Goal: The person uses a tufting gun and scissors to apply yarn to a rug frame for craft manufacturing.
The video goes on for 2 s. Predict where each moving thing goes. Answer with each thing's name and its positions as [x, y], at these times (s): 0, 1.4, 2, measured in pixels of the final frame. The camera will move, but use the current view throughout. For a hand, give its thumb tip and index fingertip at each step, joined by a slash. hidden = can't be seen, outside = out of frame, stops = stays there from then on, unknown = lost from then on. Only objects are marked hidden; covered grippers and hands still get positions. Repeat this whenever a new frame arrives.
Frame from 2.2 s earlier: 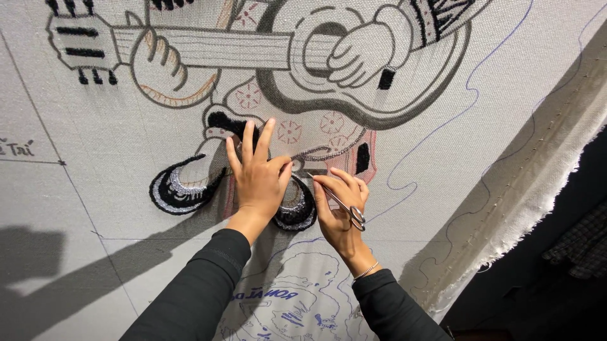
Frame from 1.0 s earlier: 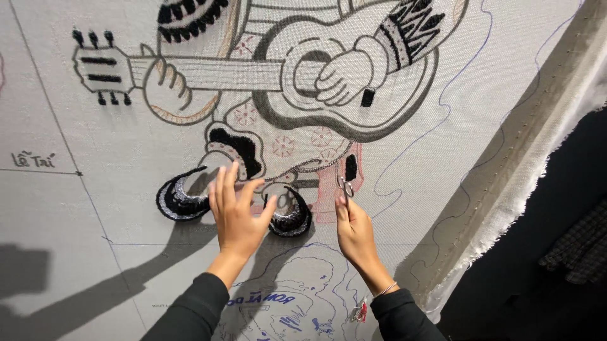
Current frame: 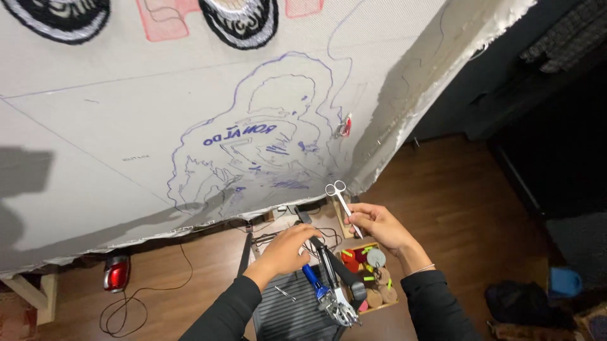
small silver scissors: [343, 205] [358, 327] [342, 334]
silver tufting gun with blue handle: [329, 287] [320, 261] [300, 257]
left hand: [307, 252]/[318, 235] [283, 266]/[279, 261] [268, 268]/[263, 257]
right hand: [351, 217]/[342, 210] [357, 336]/[359, 327] [344, 313]/[347, 302]

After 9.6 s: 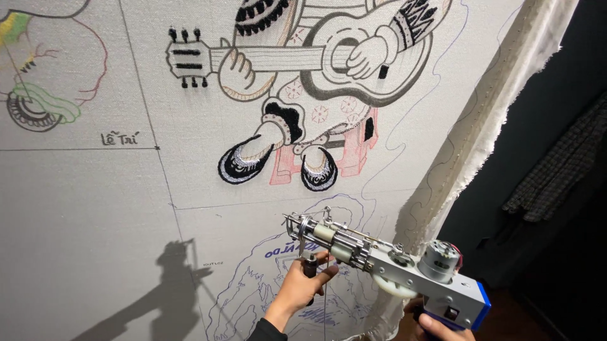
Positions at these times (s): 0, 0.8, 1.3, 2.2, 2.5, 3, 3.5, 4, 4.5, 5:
silver tufting gun with blue handle: [391, 269] [356, 224] [192, 213] [223, 229] [261, 212] [358, 224] [388, 210] [387, 200] [382, 181] [381, 177]
thin yarn strand: [324, 308] [313, 277] [296, 302] [338, 225] [223, 275] [281, 271] [300, 257] [300, 246] [299, 233] [302, 234]
left hand: [335, 269]/[332, 260] [297, 221]/[306, 226] [164, 232]/[166, 238] [186, 249]/[196, 252] [212, 235]/[223, 233] [287, 218]/[297, 226] [317, 200]/[317, 211] [326, 186]/[327, 188] [321, 169]/[321, 172] [320, 166]/[319, 174]
right hand: [422, 317]/[415, 304] [318, 314]/[324, 320] unknown

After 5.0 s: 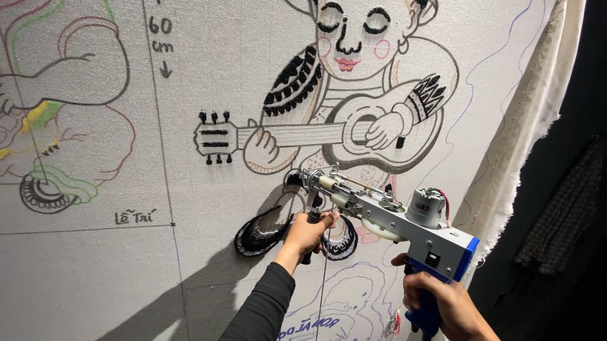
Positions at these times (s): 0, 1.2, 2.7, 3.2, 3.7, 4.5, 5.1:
silver tufting gun with blue handle: [396, 223] [398, 220] [399, 215] [399, 215] [388, 212] [366, 209] [363, 207]
thin yarn strand: [323, 284] [325, 284] [323, 289] [323, 285] [322, 283] [312, 264] [312, 264]
left hand: [336, 214]/[333, 222] [335, 213]/[335, 216] [337, 212]/[336, 216] [336, 212]/[336, 216] [332, 209]/[332, 215] [319, 197]/[318, 204] [317, 196]/[317, 198]
right hand: [408, 274]/[396, 265] [411, 272]/[398, 264] [411, 270]/[397, 259] [409, 270]/[396, 257] [398, 262]/[386, 253] [361, 251]/[359, 248] [356, 248]/[357, 246]

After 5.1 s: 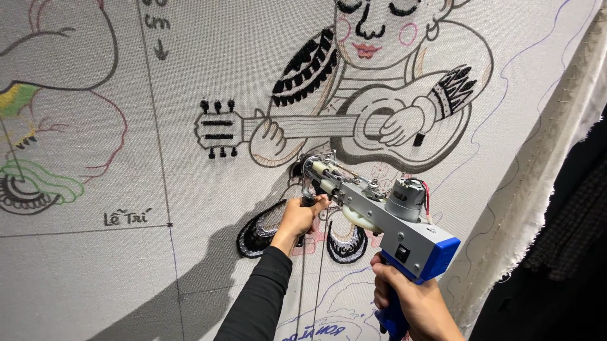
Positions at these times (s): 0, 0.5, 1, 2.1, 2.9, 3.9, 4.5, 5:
thin yarn strand: [320, 277] [323, 276] [322, 277] [324, 275] [325, 263] [319, 273] stops
left hand: [327, 201]/[327, 202] [331, 199]/[330, 204] [328, 200]/[328, 205] [324, 197]/[326, 202] [324, 196]/[319, 202] [315, 200]/[307, 208] [316, 198]/[309, 206] [318, 198]/[312, 205]
right hand: [376, 268]/[375, 265] [405, 256]/[381, 260] [393, 258]/[376, 267] [382, 272]/[374, 265] [378, 275]/[366, 262] [373, 276]/[361, 263] [376, 273]/[363, 261] [379, 276]/[364, 263]

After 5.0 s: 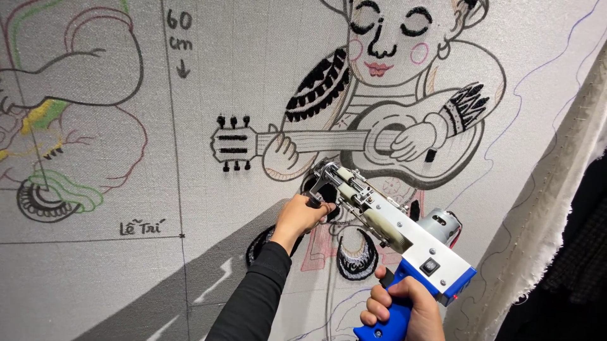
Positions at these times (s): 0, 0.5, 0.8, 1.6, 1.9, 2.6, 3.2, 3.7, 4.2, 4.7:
silver tufting gun with blue handle: [404, 230] [408, 229] [411, 228] [414, 229] [413, 230] [411, 229] [415, 224] [417, 224] [421, 221] [459, 251]
thin yarn strand: [333, 282] [339, 283] [339, 285] [344, 287] [364, 284] [357, 283] [359, 284] [360, 281] [369, 273] [376, 281]
left hand: [334, 207]/[328, 214] [335, 205]/[325, 214] [336, 205]/[323, 215] [339, 202]/[325, 210] [340, 202]/[325, 213] [342, 201]/[333, 208] [342, 198]/[334, 206] [346, 198]/[336, 205] [349, 196]/[339, 205] [375, 225]/[374, 221]
right hand: [395, 288]/[380, 274] [398, 286]/[382, 272] [401, 283]/[386, 271] [404, 284]/[388, 271] [404, 285]/[388, 271] [401, 287]/[386, 271] [404, 286]/[389, 268] [408, 288]/[393, 271] [412, 288]/[396, 271] [462, 315]/[431, 285]

